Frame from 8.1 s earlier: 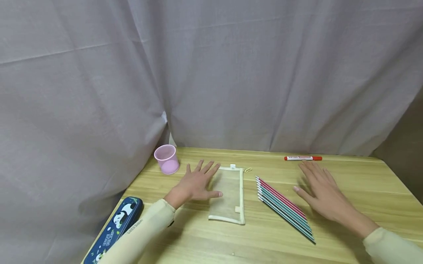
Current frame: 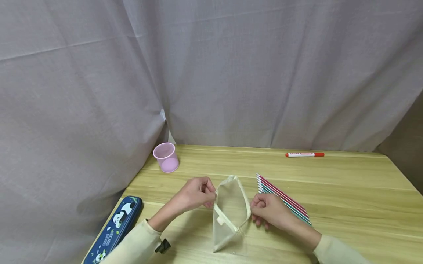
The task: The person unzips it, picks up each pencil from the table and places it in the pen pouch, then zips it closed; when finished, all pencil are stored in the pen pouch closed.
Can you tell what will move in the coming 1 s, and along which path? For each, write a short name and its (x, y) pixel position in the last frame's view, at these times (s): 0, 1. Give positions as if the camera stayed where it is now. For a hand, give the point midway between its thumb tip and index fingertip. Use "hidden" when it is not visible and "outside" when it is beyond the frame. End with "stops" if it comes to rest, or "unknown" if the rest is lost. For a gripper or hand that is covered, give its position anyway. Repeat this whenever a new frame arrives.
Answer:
left hand: (221, 195) (234, 195)
right hand: (257, 208) (284, 179)

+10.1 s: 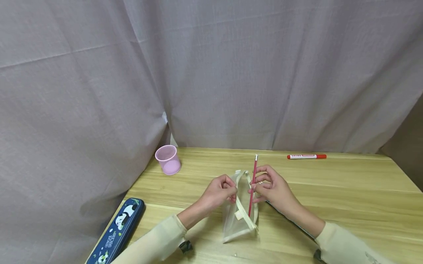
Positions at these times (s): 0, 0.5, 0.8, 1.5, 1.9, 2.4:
red striped pencil: (253, 186) (249, 194) (246, 197) hidden hidden hidden
right hand: (260, 178) (253, 191) (251, 193) (250, 194) (264, 184) (281, 180)

